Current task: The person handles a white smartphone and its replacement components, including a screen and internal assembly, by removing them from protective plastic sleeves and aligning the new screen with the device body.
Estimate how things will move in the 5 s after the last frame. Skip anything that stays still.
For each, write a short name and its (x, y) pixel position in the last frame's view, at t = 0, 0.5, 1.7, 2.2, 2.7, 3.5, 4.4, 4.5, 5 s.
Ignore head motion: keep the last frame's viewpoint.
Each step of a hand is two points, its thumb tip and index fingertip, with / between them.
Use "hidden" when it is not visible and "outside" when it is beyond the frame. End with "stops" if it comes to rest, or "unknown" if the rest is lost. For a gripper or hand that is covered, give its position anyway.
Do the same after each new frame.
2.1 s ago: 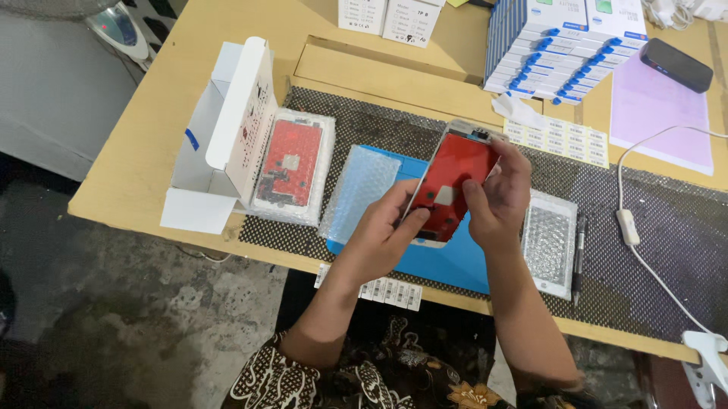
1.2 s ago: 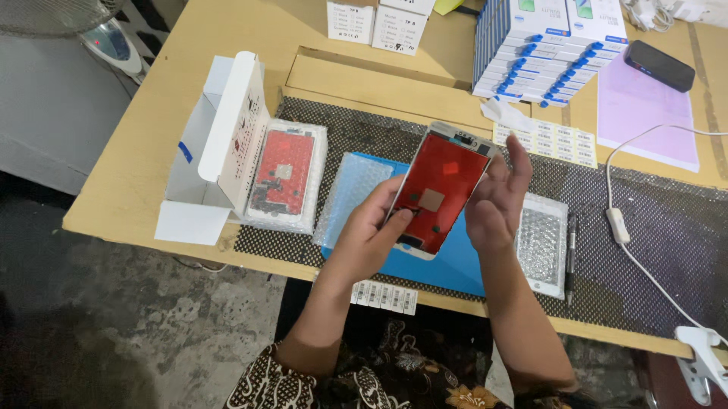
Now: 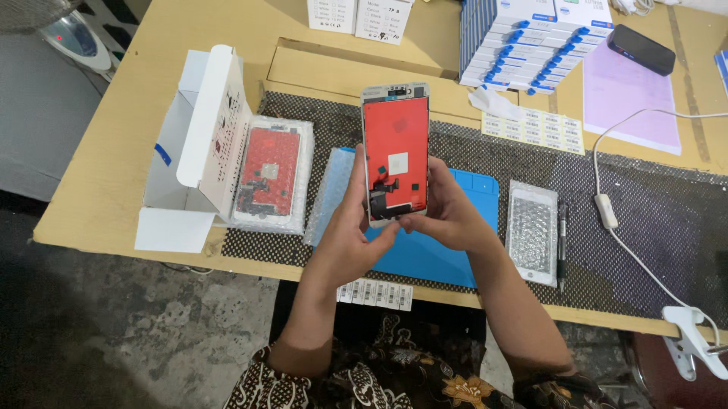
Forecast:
white phone screen assembly with red backing: (396, 155) (395, 159) (394, 168) (393, 166) (391, 181) (393, 202) (395, 217) (395, 224) (395, 229)
left hand: (400, 230)/(365, 150) (394, 239)/(362, 158) (359, 204)/(366, 166) (356, 204)/(363, 169) (361, 206)/(369, 185) (365, 205)/(370, 219) (362, 202)/(372, 220) (362, 199)/(371, 228) (357, 200)/(377, 215)
right hand: (400, 222)/(403, 160) (414, 220)/(403, 166) (423, 211)/(408, 183) (418, 210)/(403, 185) (418, 205)/(407, 188) (424, 199)/(422, 206) (420, 206)/(410, 206) (418, 206)/(408, 210) (418, 210)/(412, 215)

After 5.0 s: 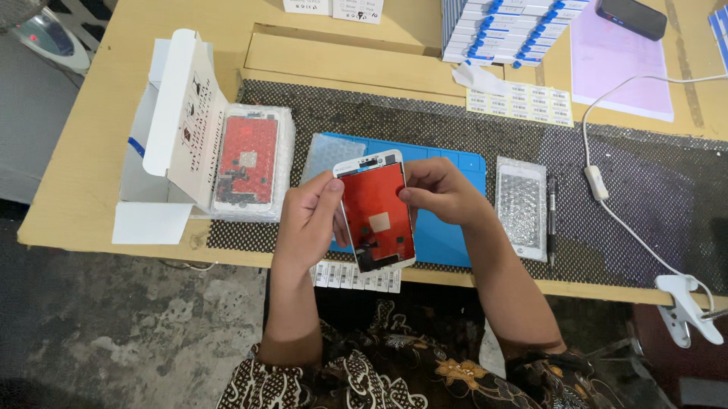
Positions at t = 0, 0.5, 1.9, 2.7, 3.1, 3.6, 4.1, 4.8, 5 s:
white phone screen assembly with red backing: (375, 212) (381, 218) (378, 131) (390, 130) (395, 130) (389, 133) (364, 123) (352, 122) (354, 124)
clear protective film: hidden hidden (378, 131) (390, 130) (395, 130) (383, 137) (344, 154) (354, 155) (355, 159)
left hand: (335, 185)/(357, 199) (346, 182)/(349, 221) (326, 173)/(329, 163) (344, 181)/(342, 163) (355, 181)/(353, 156) (350, 178)/(346, 151) (321, 173)/(310, 141) (304, 175)/(292, 142) (303, 176)/(290, 145)
right hand: (398, 192)/(393, 197) (395, 190)/(381, 187) (457, 127)/(454, 107) (457, 120)/(472, 103) (457, 115)/(475, 104) (404, 142)/(407, 138) (366, 207)/(370, 216) (424, 160)/(427, 166) (426, 157)/(423, 164)

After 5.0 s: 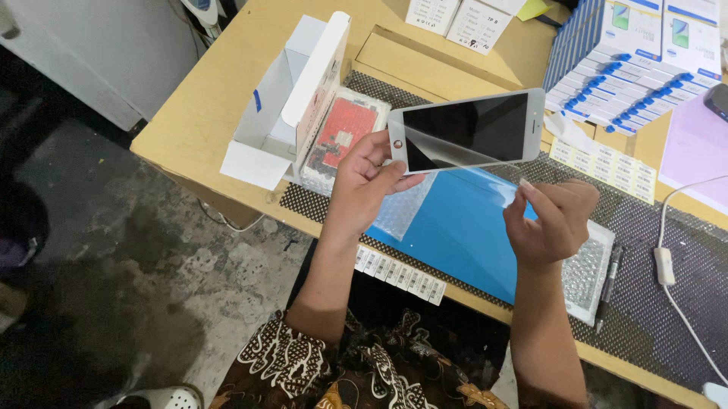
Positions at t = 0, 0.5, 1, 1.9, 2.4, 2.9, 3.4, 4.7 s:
white phone screen assembly with red backing: (468, 133) (464, 134) (461, 134) (463, 147) (464, 147) (479, 154) (513, 184) (509, 190)
clear protective film: (457, 165) (456, 174) (450, 183) (441, 200) (442, 202) (451, 211) (468, 236) (461, 236)
left hand: (403, 165)/(401, 135) (399, 164)/(400, 139) (397, 164)/(397, 135) (384, 169)/(385, 137) (385, 171)/(383, 137) (392, 179)/(389, 140) (427, 191)/(426, 151) (426, 179)/(428, 145)
right hand: (525, 183)/(521, 187) (516, 200)/(531, 207) (525, 191)/(540, 215) (516, 192)/(547, 169) (519, 197)/(549, 175) (531, 207)/(565, 186) (516, 246)/(586, 231) (518, 258)/(582, 251)

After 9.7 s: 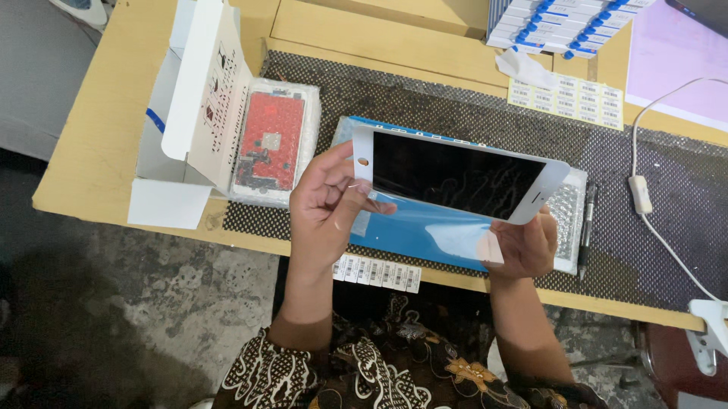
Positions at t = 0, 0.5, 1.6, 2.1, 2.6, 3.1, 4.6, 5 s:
white phone screen assembly with red backing: (455, 174) (455, 172) (433, 158) (427, 164) (423, 173) (406, 180) (426, 189) (437, 195)
clear protective film: (422, 228) (422, 227) (433, 159) (427, 164) (423, 173) (406, 180) (426, 189) (437, 196)
left hand: (361, 184)/(354, 143) (362, 182)/(355, 142) (359, 177)/(356, 145) (353, 182)/(346, 148) (350, 184)/(345, 148) (333, 181)/(334, 146) (352, 168)/(371, 171) (361, 170)/(380, 169)
right hand: (485, 230)/(541, 219) (484, 230)/(543, 217) (524, 217)/(549, 212) (509, 196)/(523, 184) (494, 198)/(495, 199) (467, 223)/(471, 217) (498, 201)/(495, 204) (509, 211)/(505, 211)

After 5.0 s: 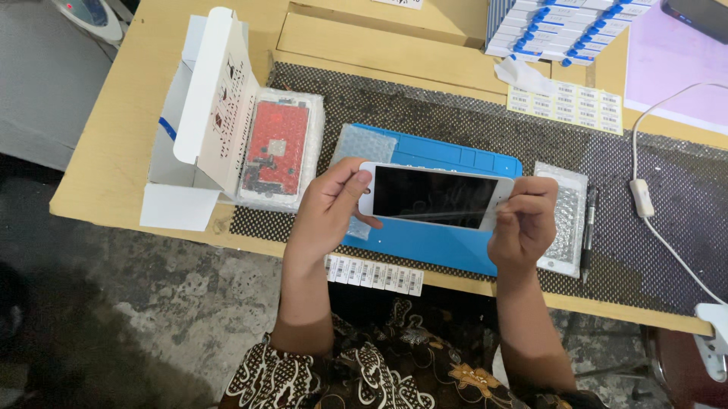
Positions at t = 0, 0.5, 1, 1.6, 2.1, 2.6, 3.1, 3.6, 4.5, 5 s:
white phone screen assembly with red backing: (436, 198) (448, 205) (484, 175) (544, 79) (526, 106) (525, 115) (523, 117) (523, 118) (504, 93) (471, 69)
clear protective film: (436, 199) (450, 205) (489, 171) (551, 65) (527, 99) (528, 113) (526, 117) (527, 119) (517, 77) (516, 78)
left hand: (362, 174)/(380, 173) (381, 182)/(399, 183) (387, 145)/(403, 140) (400, 29)/(411, 46) (380, 44)/(384, 61) (372, 49)/(389, 67) (375, 58)/(384, 66) (377, 57)/(383, 70) (387, 56)/(385, 70) (388, 36)/(391, 56)
right hand: (507, 213)/(504, 213) (533, 212)/(528, 219) (608, 184)/(604, 188) outside outside/(702, 139) (718, 139)/(698, 154) (714, 138)/(702, 158) (715, 145)/(701, 163) (715, 63)/(700, 83) (672, 74)/(660, 92)

